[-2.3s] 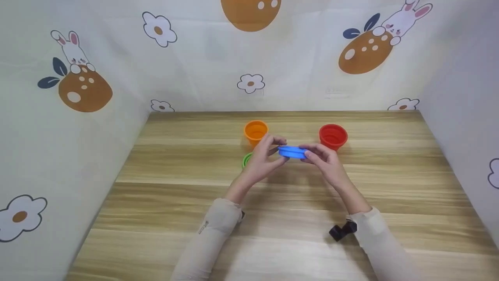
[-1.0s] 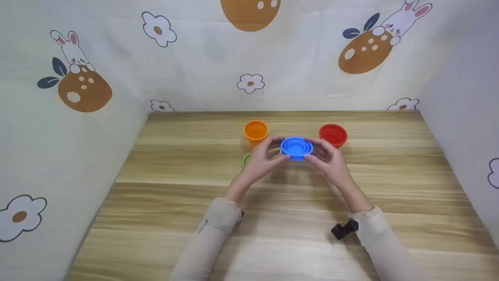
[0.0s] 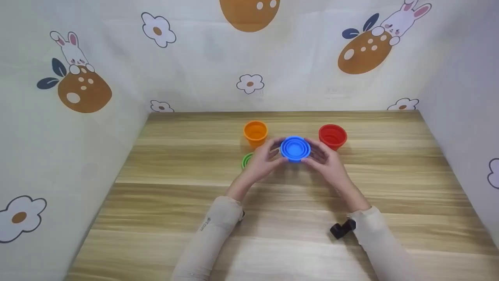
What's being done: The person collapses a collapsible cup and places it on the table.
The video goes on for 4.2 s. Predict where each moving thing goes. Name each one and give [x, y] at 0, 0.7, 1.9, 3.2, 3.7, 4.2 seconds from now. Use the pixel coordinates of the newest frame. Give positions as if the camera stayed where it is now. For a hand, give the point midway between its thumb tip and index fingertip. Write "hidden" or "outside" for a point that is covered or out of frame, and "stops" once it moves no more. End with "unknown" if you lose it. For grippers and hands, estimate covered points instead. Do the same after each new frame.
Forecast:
blue collapsible cup: [295, 149] [293, 151] [292, 156] [292, 161] stops
left hand: [284, 150] [282, 152] [283, 156] [284, 151] [287, 146] [293, 141]

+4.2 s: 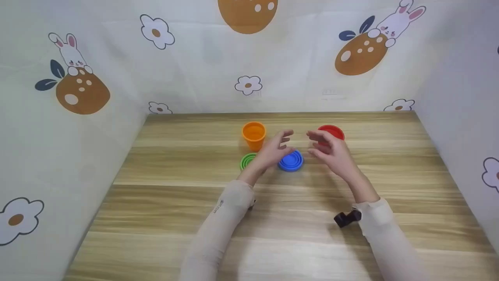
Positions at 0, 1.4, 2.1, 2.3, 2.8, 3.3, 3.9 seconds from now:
red collapsible cup: [331, 133] [331, 133] [328, 143] [325, 145] [314, 157] [304, 162] [301, 162]
left hand: [291, 141] [310, 141] [312, 144] [310, 144] [307, 155] [296, 160] [293, 156]
right hand: [305, 144] [337, 136] [332, 140] [329, 140] [316, 147] [305, 157] [303, 156]

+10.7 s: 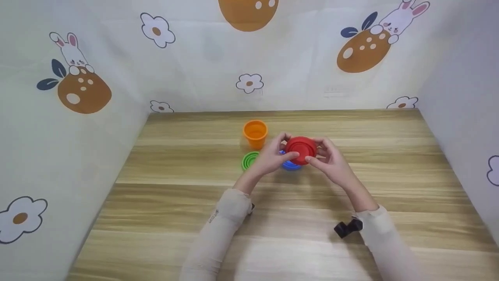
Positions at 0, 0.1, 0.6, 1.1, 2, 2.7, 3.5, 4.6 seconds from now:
red collapsible cup: [301, 151] [300, 151] [300, 150] [301, 147] [309, 140] [317, 143] [319, 154] [319, 155]
left hand: [295, 150] [295, 150] [294, 149] [293, 148] [294, 140] [303, 143] [305, 155] [269, 124]
right hand: [303, 152] [303, 152] [303, 151] [308, 147] [315, 142] [323, 145] [325, 157] [300, 139]

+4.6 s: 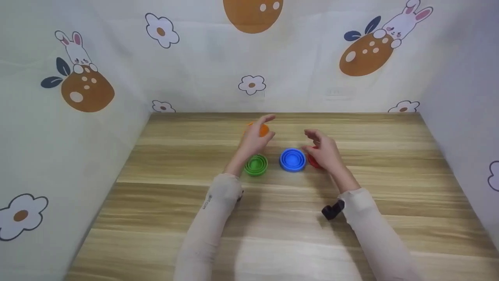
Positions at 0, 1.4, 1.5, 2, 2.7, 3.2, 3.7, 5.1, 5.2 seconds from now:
orange collapsible cup: [261, 130] [259, 135] [261, 135] [272, 146] [285, 159] [289, 156] [291, 154] stops
left hand: [271, 126] [251, 134] [253, 133] [266, 136] [280, 153] stops
right hand: [301, 141] [268, 142] [270, 141] [278, 141] [291, 156] [294, 153] [296, 152] stops

